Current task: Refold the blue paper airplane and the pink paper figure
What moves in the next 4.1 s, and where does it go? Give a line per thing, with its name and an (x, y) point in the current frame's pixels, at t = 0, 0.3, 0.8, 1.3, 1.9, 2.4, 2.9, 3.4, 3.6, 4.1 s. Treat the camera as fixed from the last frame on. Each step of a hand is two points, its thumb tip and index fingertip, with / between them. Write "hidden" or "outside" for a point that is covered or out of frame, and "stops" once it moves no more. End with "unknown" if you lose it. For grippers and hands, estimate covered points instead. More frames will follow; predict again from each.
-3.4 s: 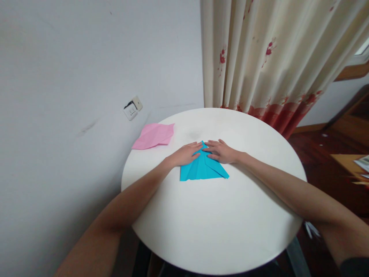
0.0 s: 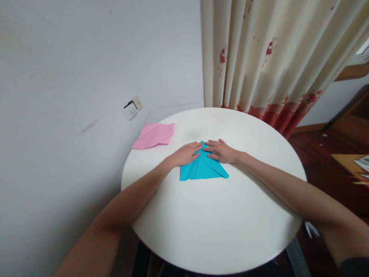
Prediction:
left hand: (201, 154)/(205, 146) (200, 155)/(204, 149) (200, 155)/(204, 148) (201, 153)/(204, 145) (201, 153)/(204, 145) (201, 156)/(204, 149) (201, 156)/(204, 149) (201, 157)/(202, 156) (202, 156)/(200, 160) (200, 157)/(202, 154)

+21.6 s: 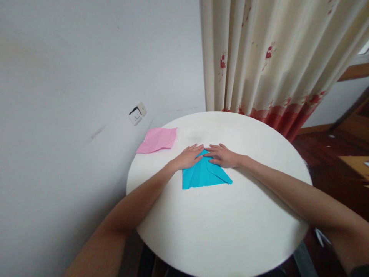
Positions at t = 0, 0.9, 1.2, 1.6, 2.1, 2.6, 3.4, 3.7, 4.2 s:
left hand: (203, 156)/(205, 148) (203, 156)/(205, 148) (202, 159)/(205, 151) (199, 166)/(203, 160) (204, 169)/(205, 161) (207, 169)/(205, 169) (197, 148)/(193, 156) (200, 154)/(202, 156) (202, 158)/(205, 150)

